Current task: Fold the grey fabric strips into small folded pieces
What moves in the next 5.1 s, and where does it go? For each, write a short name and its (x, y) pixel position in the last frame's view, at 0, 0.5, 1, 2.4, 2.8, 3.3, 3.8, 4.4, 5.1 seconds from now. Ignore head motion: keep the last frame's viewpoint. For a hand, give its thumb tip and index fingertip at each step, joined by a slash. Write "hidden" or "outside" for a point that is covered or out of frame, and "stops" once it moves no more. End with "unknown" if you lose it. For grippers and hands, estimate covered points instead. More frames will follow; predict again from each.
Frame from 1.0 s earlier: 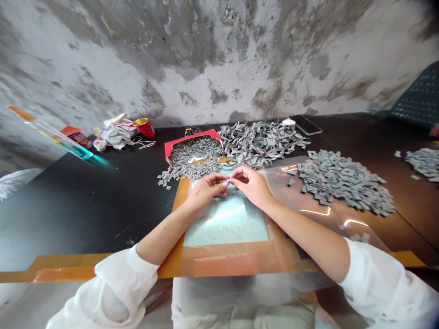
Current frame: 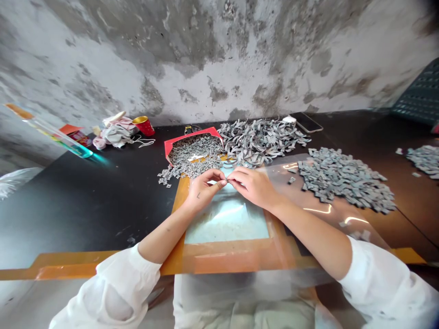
grey fabric strip: (226, 180) (231, 184) (232, 182) (230, 185) (253, 181) (281, 175) stops
grey fabric strip: hidden hidden hidden hidden (247, 180) (242, 180) (234, 181) (229, 179) (229, 187)
left hand: (227, 181)/(224, 181) (230, 184)/(226, 182) (230, 183)/(229, 184) (227, 188)/(228, 187) (208, 171)/(208, 167) (213, 173)/(213, 170) (213, 173)/(213, 169) (215, 172)/(216, 169) (224, 186)/(221, 169)
right hand: (231, 182)/(228, 183) (233, 185)/(236, 188) (236, 182)/(236, 186) (230, 182)/(233, 187) (263, 166)/(263, 166) (237, 184)/(240, 183) (231, 182)/(227, 183) (230, 179)/(230, 176) (230, 185)/(230, 177)

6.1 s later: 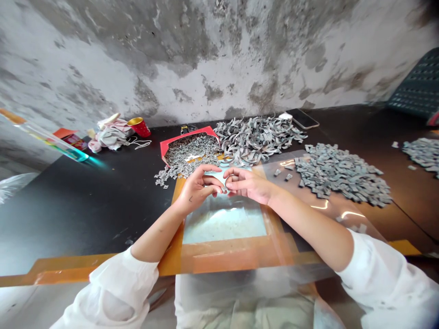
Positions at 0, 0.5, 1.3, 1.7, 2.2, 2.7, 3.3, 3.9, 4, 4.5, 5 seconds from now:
grey fabric strip: (225, 189) (225, 191) (221, 181) (220, 179) (222, 180) (223, 186) (223, 185) (225, 176) (224, 177) stops
left hand: (222, 187)/(218, 173) (224, 190)/(211, 183) (221, 183)/(219, 183) (218, 183)/(215, 181) (220, 182)/(208, 171) (221, 187)/(209, 176) (219, 182)/(211, 179) (223, 179)/(222, 175) stops
right hand: (227, 187)/(226, 177) (227, 192)/(225, 181) (222, 186)/(220, 180) (223, 186)/(220, 180) (223, 184)/(221, 178) (224, 187)/(219, 184) (223, 189)/(225, 185) (229, 176)/(225, 176) (226, 180)/(224, 177) (225, 180)/(224, 181) (226, 180)/(228, 164)

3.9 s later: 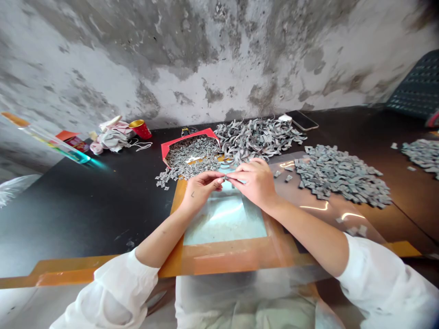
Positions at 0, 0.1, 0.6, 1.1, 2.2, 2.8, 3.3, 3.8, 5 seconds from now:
left hand: (223, 180)/(223, 176) (222, 180)/(222, 176) (223, 183)/(224, 176) (222, 181)/(221, 175) (227, 186)/(223, 174) (225, 188)/(224, 189) (224, 182)/(219, 177) (222, 182)/(224, 180) (223, 183)/(222, 184)
right hand: (229, 177)/(226, 178) (226, 181)/(225, 179) (225, 182)/(224, 182) (226, 181)/(228, 165) (232, 182)/(228, 171) (225, 183)/(223, 184) (226, 181)/(222, 180) stops

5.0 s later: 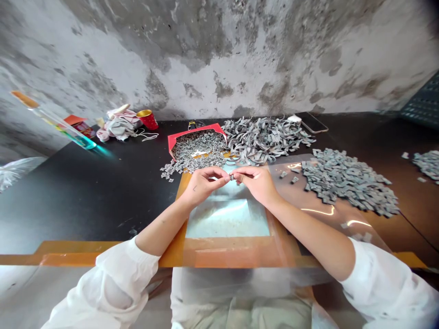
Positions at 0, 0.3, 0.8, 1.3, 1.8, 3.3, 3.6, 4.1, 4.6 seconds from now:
left hand: (229, 179)/(227, 180) (230, 179)/(229, 181) (232, 178)/(229, 182) (233, 179)/(229, 180) (228, 172)/(223, 166) (228, 174)/(229, 175) stops
right hand: (233, 175)/(230, 175) (234, 175)/(231, 176) (235, 174)/(231, 176) (233, 175)/(231, 178) (235, 174)/(241, 160) (236, 176)/(249, 171) (237, 174)/(249, 172) (234, 173)/(239, 166) (233, 174)/(234, 170)

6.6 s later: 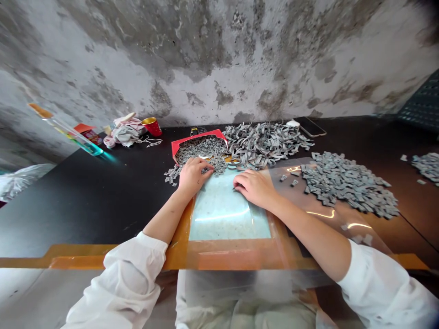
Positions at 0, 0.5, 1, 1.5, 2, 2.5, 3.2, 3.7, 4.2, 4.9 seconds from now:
grey fabric strip: (235, 187) (235, 187) (233, 178) (233, 172) (232, 174) (232, 179) (229, 184) stops
left hand: (212, 169)/(213, 169) (229, 182)/(231, 180) (231, 179)/(232, 174) (230, 176)/(231, 173) (228, 176)/(231, 172) (232, 180)/(234, 176) (230, 184)/(227, 184) (229, 181)/(224, 181) (229, 185)/(228, 184) (231, 184)/(228, 178)
right hand: (237, 187)/(236, 188) (231, 182)/(230, 179) (232, 180)/(233, 173) (240, 175)/(235, 173) (239, 179)/(234, 179) (238, 180)/(234, 181) (230, 188)/(228, 182) stops

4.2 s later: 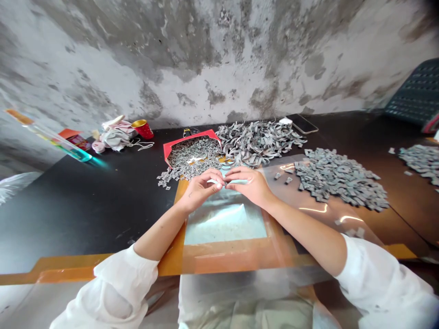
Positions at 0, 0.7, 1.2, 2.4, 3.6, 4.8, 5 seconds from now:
right hand: (226, 186)/(223, 180) (227, 187)/(223, 182) (225, 189)/(223, 184) (229, 181)/(227, 180) (226, 182)/(226, 180) (226, 181)/(225, 182) (229, 178)/(231, 164)

